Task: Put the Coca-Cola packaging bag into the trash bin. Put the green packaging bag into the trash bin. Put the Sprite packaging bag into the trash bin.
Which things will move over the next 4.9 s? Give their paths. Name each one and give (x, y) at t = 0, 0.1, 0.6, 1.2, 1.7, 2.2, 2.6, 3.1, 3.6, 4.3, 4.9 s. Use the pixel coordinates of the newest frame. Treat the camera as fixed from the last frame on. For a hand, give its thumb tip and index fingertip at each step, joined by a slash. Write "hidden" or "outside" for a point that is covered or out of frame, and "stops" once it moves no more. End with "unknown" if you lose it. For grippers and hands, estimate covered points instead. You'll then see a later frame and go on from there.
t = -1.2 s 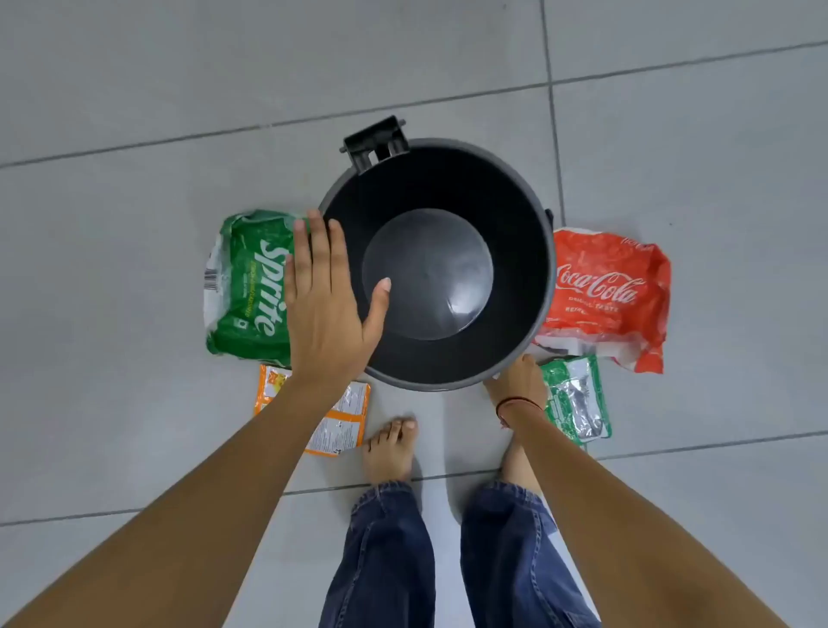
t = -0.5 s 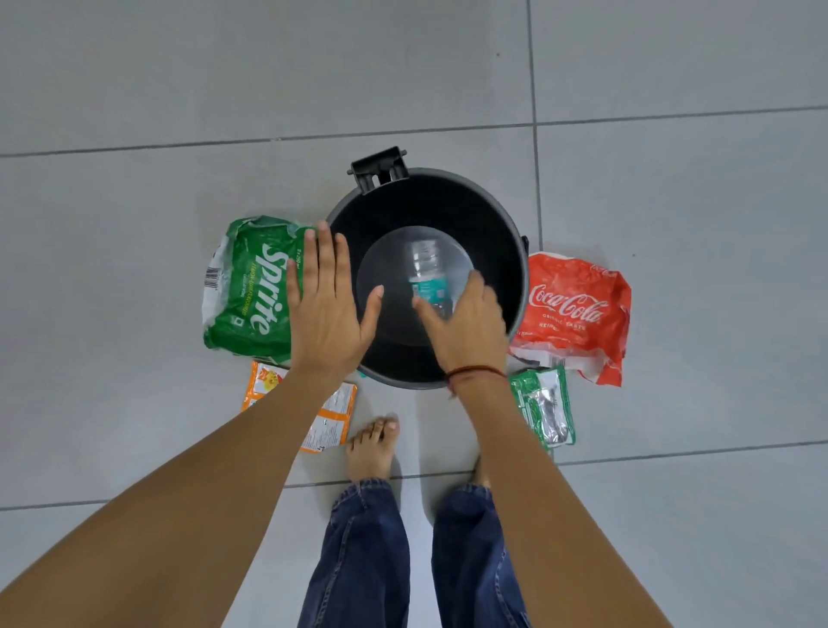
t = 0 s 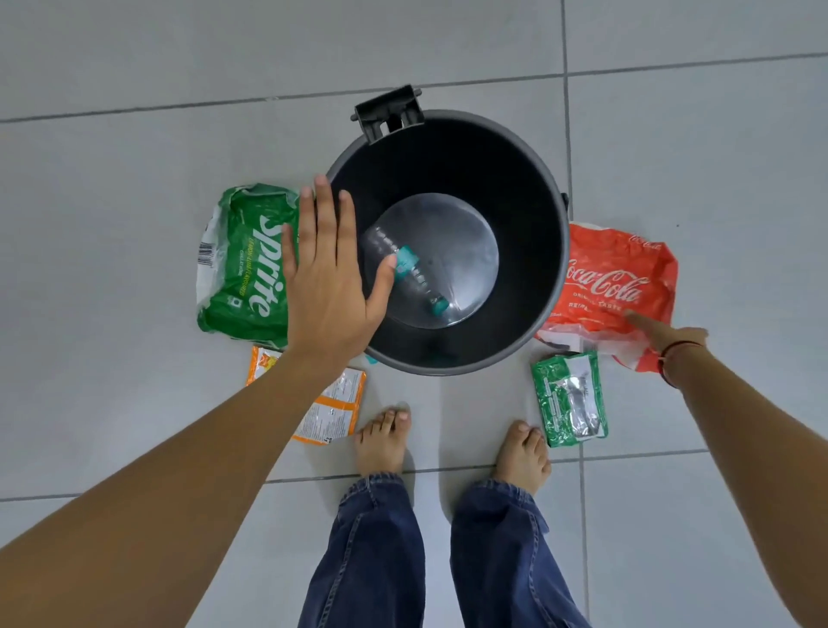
red Coca-Cola packaging bag: (611, 291) (610, 291) (743, 186) (426, 243) (486, 251) stops
small green and silver packet: (569, 399) (569, 399) (569, 399) (569, 399) (569, 399) (551, 398) (516, 331) (393, 276) stops
clear plastic bottle with teal label: (371, 357) (371, 357) (371, 357) (371, 357) (371, 357) (371, 357) (371, 357) (371, 357) (371, 357) (250, 336) (439, 237)
left hand: (386, 252)/(338, 191) (386, 250)/(339, 191) (389, 251)/(344, 193) (386, 239)/(339, 192) (391, 242)/(341, 191) (388, 236)/(340, 185) (385, 237)/(338, 191) (383, 234)/(339, 189) (313, 311)/(287, 314) (285, 314)/(211, 318) (452, 233)/(401, 195)
right hand: (615, 313)/(665, 334) (611, 310)/(644, 330) (788, 301)/(808, 258) (496, 241)/(493, 218) (618, 279)/(634, 253) (554, 379)/(563, 374) (508, 294)/(516, 291) (472, 207)/(495, 190) (475, 225)/(530, 152) (484, 219)/(534, 150) (494, 216)/(532, 149)

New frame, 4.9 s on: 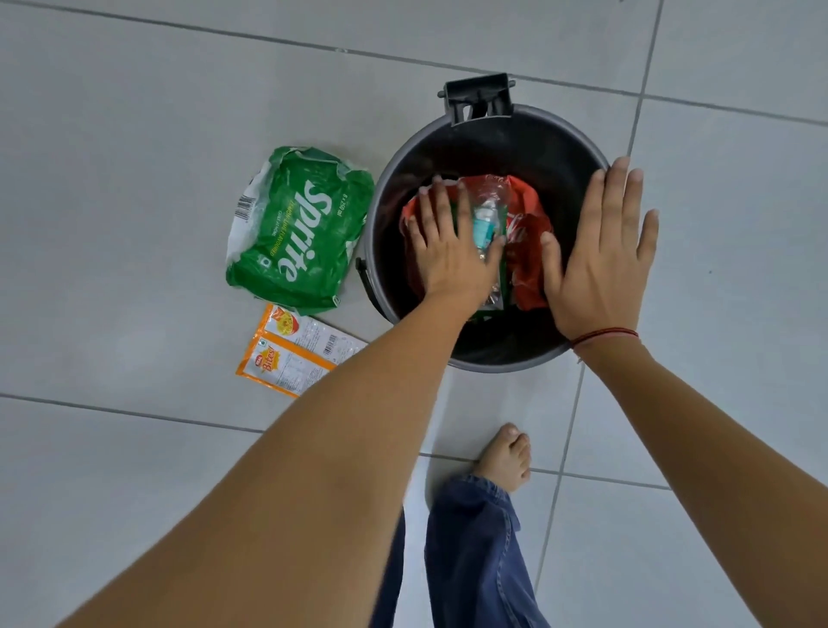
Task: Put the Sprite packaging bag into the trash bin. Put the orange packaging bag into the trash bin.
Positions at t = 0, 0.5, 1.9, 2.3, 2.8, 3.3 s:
green Sprite packaging bag: (298, 228) (298, 228) (460, 241) (476, 292) stops
orange and white packet: (300, 355) (300, 355) (300, 355) (300, 355) (312, 370) (408, 186)
left hand: (499, 231)/(457, 182) (353, 280)/(297, 250) (530, 275)/(498, 247) (430, 429)/(423, 432) (291, 384)/(309, 342) (356, 373)/(363, 377)
right hand: (553, 226)/(608, 168) (555, 229)/(611, 169) (573, 225)/(610, 169) stops

